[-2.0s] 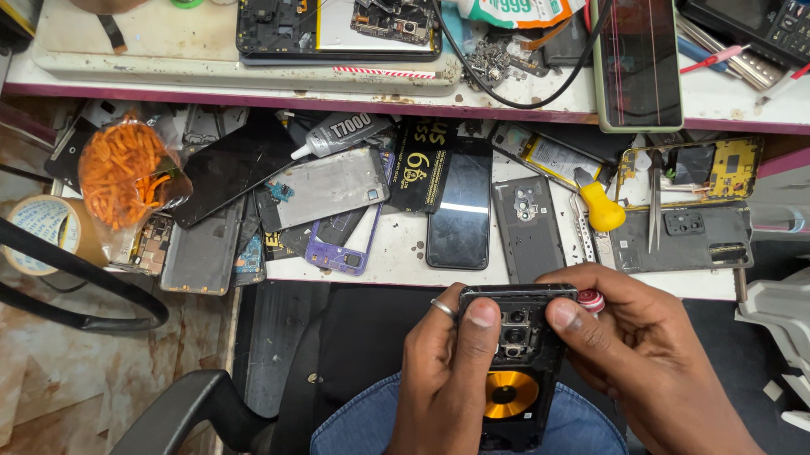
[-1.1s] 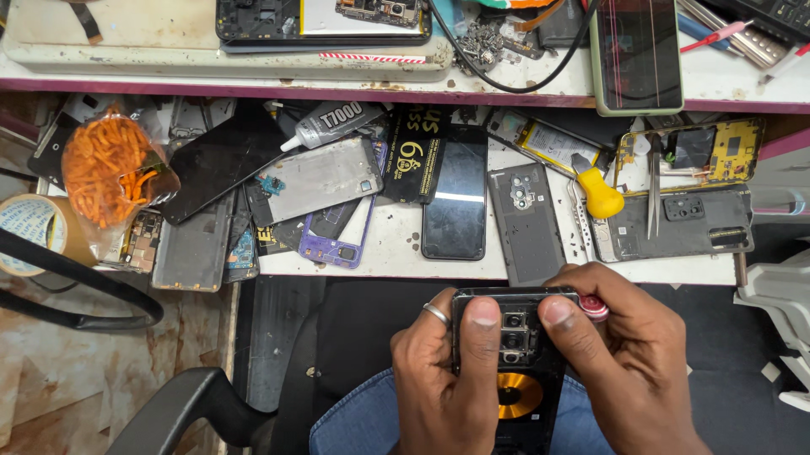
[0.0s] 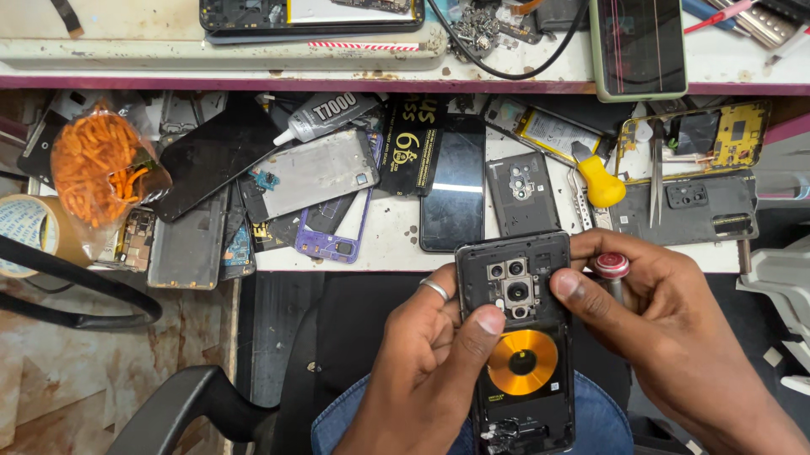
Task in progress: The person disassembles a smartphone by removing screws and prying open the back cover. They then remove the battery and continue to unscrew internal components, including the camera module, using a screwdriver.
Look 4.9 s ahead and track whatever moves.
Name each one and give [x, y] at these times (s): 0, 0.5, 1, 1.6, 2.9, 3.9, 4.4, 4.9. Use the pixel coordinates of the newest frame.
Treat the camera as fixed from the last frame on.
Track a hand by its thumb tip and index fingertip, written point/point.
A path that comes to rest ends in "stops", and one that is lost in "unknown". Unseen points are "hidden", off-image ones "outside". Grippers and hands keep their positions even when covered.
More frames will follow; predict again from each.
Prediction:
black smartphone with exposed copper charging coil: [520, 344] [513, 345] [526, 342] [526, 337] [495, 340] [503, 346] [503, 345] [524, 350]
silver precision screwdriver with red cap: [615, 284] [614, 299] [608, 292] [595, 274] [589, 307] [594, 320] [587, 300] [579, 302]
left hand: [495, 306]/[507, 266] [492, 310]/[505, 266] [508, 320]/[520, 280] [511, 325]/[513, 284] [469, 297]/[479, 261] [478, 300]/[491, 254] [478, 309]/[484, 255] [525, 366]/[505, 275]
right hand: [562, 284]/[555, 274] [564, 320]/[585, 298] [565, 299]/[573, 288] [563, 281]/[559, 275] [538, 317]/[539, 281] [553, 329]/[574, 324] [545, 303]/[544, 297] [562, 306]/[531, 298]

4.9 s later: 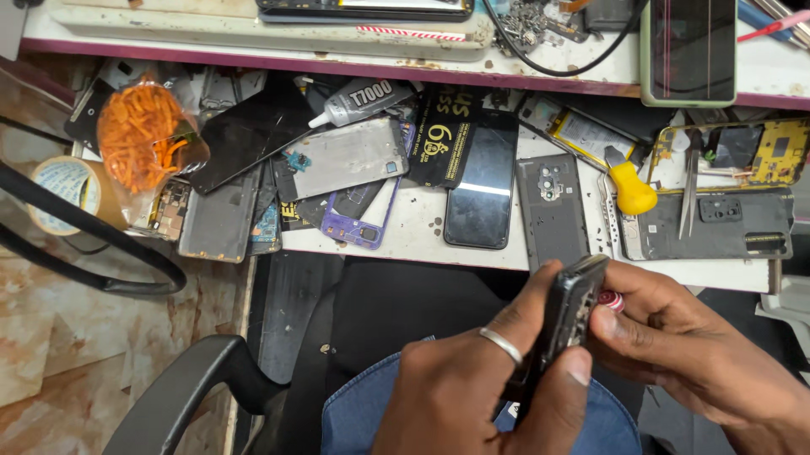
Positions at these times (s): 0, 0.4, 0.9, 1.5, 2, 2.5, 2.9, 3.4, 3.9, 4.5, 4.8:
black smartphone with exposed copper charging coil: [557, 344] [547, 343] [555, 328] [550, 330] [554, 331] [535, 348] [546, 362] [529, 371] [446, 344] [486, 351] [470, 338]
silver precision screwdriver with red cap: [610, 303] [604, 305] [630, 315] [634, 329] [619, 305] [650, 323] [642, 366] [638, 367] [675, 255] [614, 228] [601, 227]
left hand: [572, 352]/[553, 262] [550, 344]/[545, 282] [534, 318]/[551, 281] [523, 298]/[544, 281] [537, 318]/[536, 253] [497, 303]/[529, 265] [506, 288]/[545, 261] [481, 305]/[522, 295] [408, 282]/[463, 249] [457, 289]/[500, 259] [443, 277]/[488, 262]
right hand: [593, 306]/[559, 296] [587, 313]/[565, 307] [591, 331]/[582, 307] [594, 347]/[600, 324] [587, 315]/[572, 298] [603, 348]/[600, 313] [597, 371]/[583, 332] [582, 356]/[544, 330] [684, 219]/[666, 206] [587, 231]/[617, 206] [582, 233]/[618, 211]

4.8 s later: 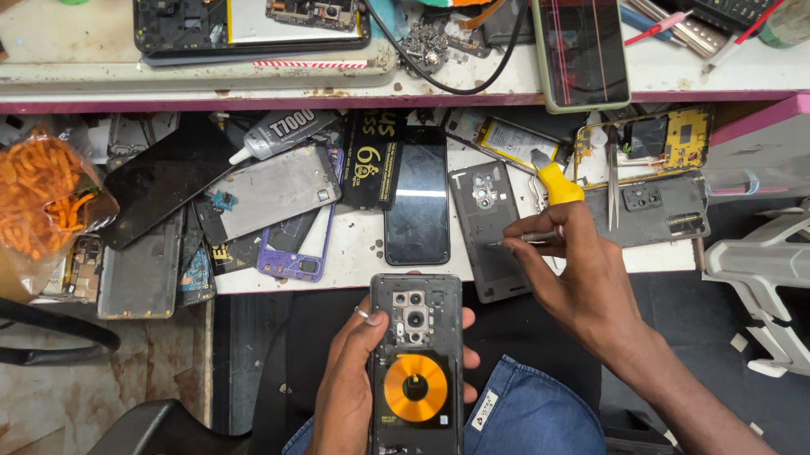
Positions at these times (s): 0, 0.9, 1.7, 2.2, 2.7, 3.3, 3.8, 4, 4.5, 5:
black smartphone with exposed copper charging coil: [416, 370] [419, 341] [424, 339] [422, 339] [422, 337] [431, 341] [435, 346] [438, 349] [418, 348] [410, 342]
silver precision screwdriver with red cap: [532, 238] [586, 236] [552, 268] [551, 271] [554, 277] [548, 315] [532, 321] [544, 334] [549, 280] [517, 241]
left hand: [382, 312]/[428, 287] [378, 280]/[428, 260] [382, 277]/[423, 249] [380, 275]/[420, 251] [380, 276]/[420, 252] [397, 279]/[433, 260] [402, 283]/[438, 261] [408, 286]/[441, 260] [386, 286]/[418, 270] [375, 284]/[411, 266]
right hand: [516, 244]/[545, 220] [574, 231]/[619, 210] [548, 264]/[583, 236] [547, 269]/[584, 237] [546, 272]/[589, 242] [513, 317]/[561, 276] [505, 349]/[535, 296] [501, 346]/[530, 303] [532, 286]/[558, 270] [507, 246]/[522, 237]

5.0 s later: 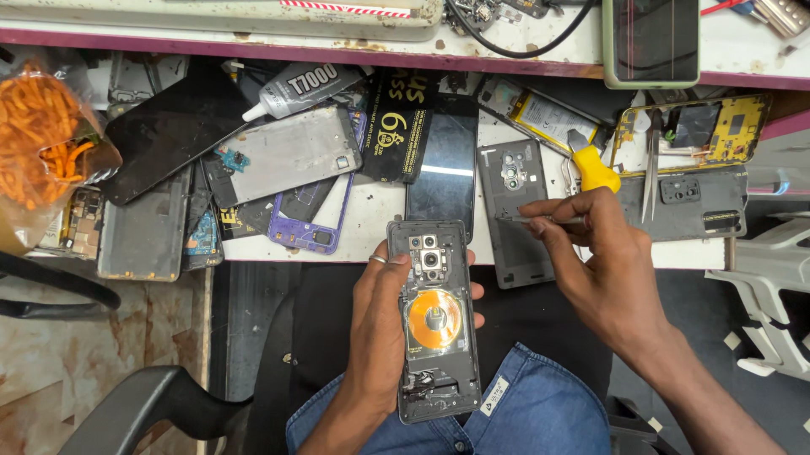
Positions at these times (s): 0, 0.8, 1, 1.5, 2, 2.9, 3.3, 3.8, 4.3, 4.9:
black smartphone with exposed copper charging coil: [434, 318] [462, 298] [471, 307] [478, 310] [477, 310] [483, 318] [480, 327] [464, 328] [458, 322] [462, 313]
silver precision screwdriver with red cap: [557, 221] [588, 251] [559, 260] [547, 259] [544, 264] [529, 308] [560, 294] [596, 277] [589, 204] [611, 219]
left hand: [402, 255]/[440, 238] [426, 237]/[461, 222] [432, 240]/[475, 228] [444, 241]/[478, 231] [446, 244]/[480, 233] [461, 258]/[495, 244] [465, 260]/[493, 250] [442, 263]/[472, 249] [435, 260]/[468, 251] [434, 248]/[468, 223]
right hand: [545, 226]/[564, 217] [599, 244]/[627, 226] [567, 251]/[590, 240] [549, 255]/[571, 244] [548, 261]/[572, 248] [476, 349]/[531, 283] [493, 357]/[508, 314] [554, 261]/[592, 261] [567, 202]/[586, 199] [608, 211]/[649, 203]

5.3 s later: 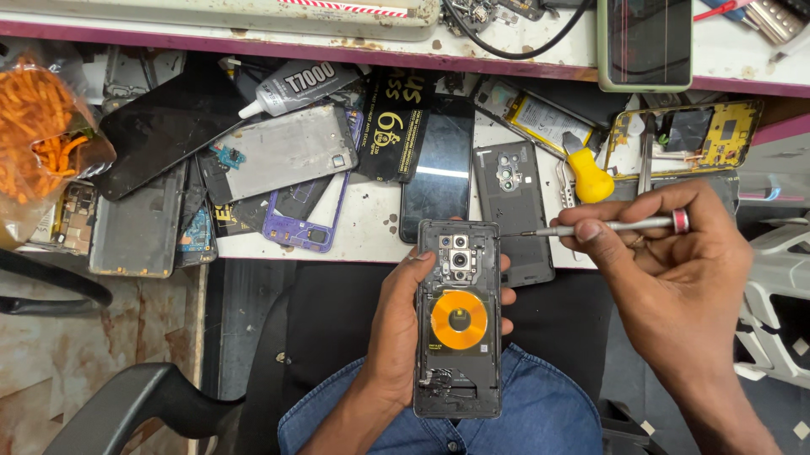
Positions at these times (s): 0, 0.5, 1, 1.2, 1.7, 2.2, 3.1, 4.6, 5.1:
black smartphone with exposed copper charging coil: [458, 317] [456, 318] [461, 324] [462, 325] [465, 328] [457, 330] [456, 328] [471, 334] [473, 337]
silver precision screwdriver with red cap: [601, 227] [590, 229] [582, 249] [577, 251] [571, 253] [563, 254] [590, 237] [565, 238] [565, 237]
left hand: [422, 250]/[467, 229] [422, 251]/[467, 229] [440, 262]/[470, 228] [439, 264]/[468, 230] [445, 264]/[473, 234] [436, 267]/[465, 237] [432, 265]/[461, 241] [464, 271]/[490, 248] [467, 274]/[492, 250]
right hand: [596, 221]/[631, 213] [591, 226]/[622, 217] [568, 269]/[596, 223] [540, 290]/[602, 225] [546, 257]/[580, 231] [536, 257]/[574, 231] [557, 232]/[587, 225] [567, 233]/[598, 226] [569, 230]/[598, 221]

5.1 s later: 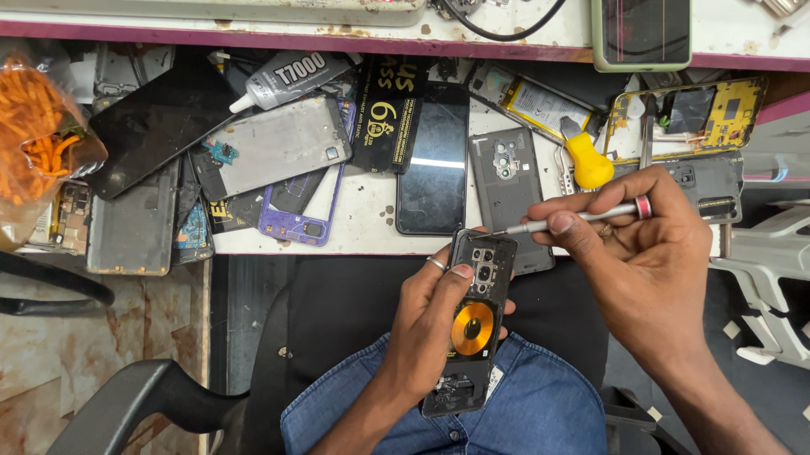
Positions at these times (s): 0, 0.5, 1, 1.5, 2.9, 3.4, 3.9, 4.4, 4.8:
black smartphone with exposed copper charging coil: [472, 325] [471, 327] [479, 336] [478, 338] [479, 335] [474, 335] [473, 342] [477, 340] [470, 337]
silver precision screwdriver with red cap: [563, 222] [570, 226] [583, 280] [581, 286] [545, 295] [528, 292] [536, 284] [538, 291] [527, 290]
left hand: [465, 262]/[491, 238] [468, 275]/[487, 242] [476, 279]/[503, 268] [469, 275]/[502, 270] [473, 273]/[500, 270] [467, 272]/[491, 271] [468, 275]/[488, 261] [469, 280]/[489, 276] [463, 278]/[482, 268]
right hand: [568, 215]/[597, 206] [571, 217]/[602, 209] [562, 269]/[612, 262] [564, 274]/[615, 269] [525, 295]/[583, 282] [515, 319]/[541, 283] [475, 308]/[535, 245] [515, 300]/[549, 265] [490, 298]/[536, 257]

